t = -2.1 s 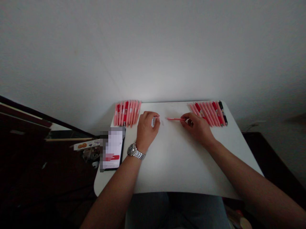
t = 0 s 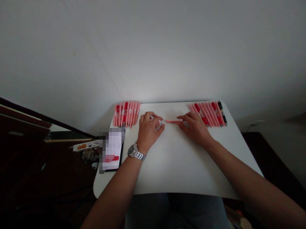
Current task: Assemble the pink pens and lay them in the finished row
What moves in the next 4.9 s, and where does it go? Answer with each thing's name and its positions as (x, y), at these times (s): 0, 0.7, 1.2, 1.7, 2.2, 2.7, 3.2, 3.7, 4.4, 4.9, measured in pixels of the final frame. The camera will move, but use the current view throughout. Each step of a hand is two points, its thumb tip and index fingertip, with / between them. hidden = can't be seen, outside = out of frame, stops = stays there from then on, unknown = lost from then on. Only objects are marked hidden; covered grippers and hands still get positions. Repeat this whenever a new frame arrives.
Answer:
pink pen barrel: (175, 122) (174, 122) (175, 122) (176, 121) (175, 121) (175, 121) (176, 121) (178, 120) (180, 119) (180, 118)
left hand: (163, 125)/(163, 120) (164, 126)/(165, 122) (164, 123)/(163, 121) (161, 119)/(162, 118) (164, 120)/(163, 119) (166, 121)/(166, 119) (164, 121)/(165, 118) (160, 119)/(161, 119) (156, 118)/(158, 116) (159, 122)/(159, 119)

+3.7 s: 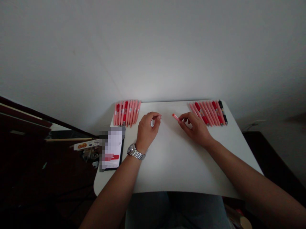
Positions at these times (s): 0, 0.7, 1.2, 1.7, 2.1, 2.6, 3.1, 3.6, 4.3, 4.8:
small pink click mechanism piece: hidden hidden hidden hidden (161, 123) (162, 122) (161, 117) (161, 114) (161, 115) (163, 116)

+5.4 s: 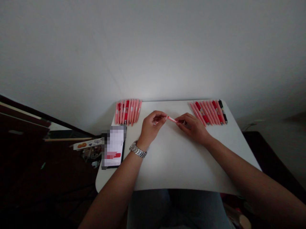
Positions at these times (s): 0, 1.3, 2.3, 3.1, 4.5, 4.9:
pink pen barrel: (175, 121) (182, 116) (182, 115) (182, 114) (177, 121) (176, 121)
thin white ink refill: hidden (154, 116) (154, 116) (153, 116) (158, 112) (158, 112)
left hand: (167, 118)/(166, 117) (159, 114)/(160, 114) (151, 117)/(152, 117) (152, 120)/(150, 123) (158, 112)/(157, 114) (160, 113)/(157, 114)
right hand: (177, 124)/(174, 121) (181, 120)/(181, 118) (181, 120)/(184, 117) (181, 120)/(183, 116) (177, 125)/(178, 122) (178, 125)/(177, 123)

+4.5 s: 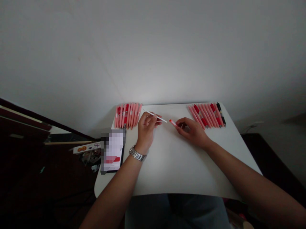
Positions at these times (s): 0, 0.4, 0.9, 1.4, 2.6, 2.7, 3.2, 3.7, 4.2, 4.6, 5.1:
pink pen barrel: (175, 125) (175, 125) (174, 125) (174, 124) (172, 123) (172, 124) (174, 124) (174, 124) (175, 124) (176, 122) (183, 118)
thin white ink refill: (156, 116) (156, 116) (161, 119) (165, 118) (162, 118) (163, 118) (164, 119) (161, 118) (165, 119) (156, 116) (158, 117)
left hand: (157, 116)/(155, 118) (158, 117)/(156, 118) (164, 120)/(162, 120) (163, 119)/(163, 117) (159, 116)/(159, 116) (160, 117)/(160, 117) (162, 118)/(163, 118) (159, 116)/(160, 116) (162, 119)/(164, 118) (151, 114)/(153, 116) (154, 115)/(155, 116)
right hand: (176, 128)/(176, 125) (177, 128)/(176, 126) (176, 128)/(175, 126) (176, 128)/(175, 125) (178, 125)/(174, 124) (176, 128)/(174, 125) (176, 127)/(176, 125) (176, 127)/(176, 126) (176, 126)/(176, 125) (177, 126)/(177, 123) (180, 123)/(182, 120)

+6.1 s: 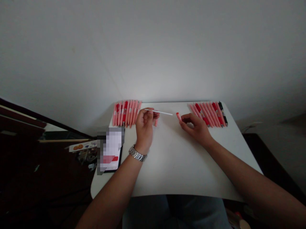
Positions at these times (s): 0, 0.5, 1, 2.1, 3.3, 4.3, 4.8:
thin white ink refill: (159, 112) (159, 113) (168, 117) (168, 117) (172, 113) stops
left hand: (153, 111)/(154, 111) (155, 112)/(156, 112) (165, 117)/(166, 116) (165, 117)/(167, 116) (153, 118)/(155, 114) (153, 119)/(155, 120) (154, 116)/(155, 115)

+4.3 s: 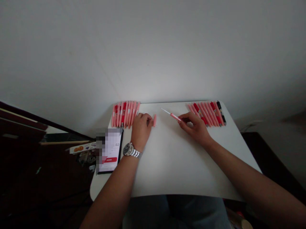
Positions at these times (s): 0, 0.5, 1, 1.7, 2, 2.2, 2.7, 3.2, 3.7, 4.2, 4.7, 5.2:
left hand: (152, 120)/(153, 121) (152, 116)/(153, 116) (154, 113)/(155, 111) (152, 112)/(153, 111) (155, 113)/(153, 111) (156, 113)/(153, 111) (157, 114)/(154, 111) (158, 115)/(156, 111) (160, 116)/(157, 113) (161, 117)/(158, 114) (161, 117)/(159, 114) (154, 115)/(154, 114)

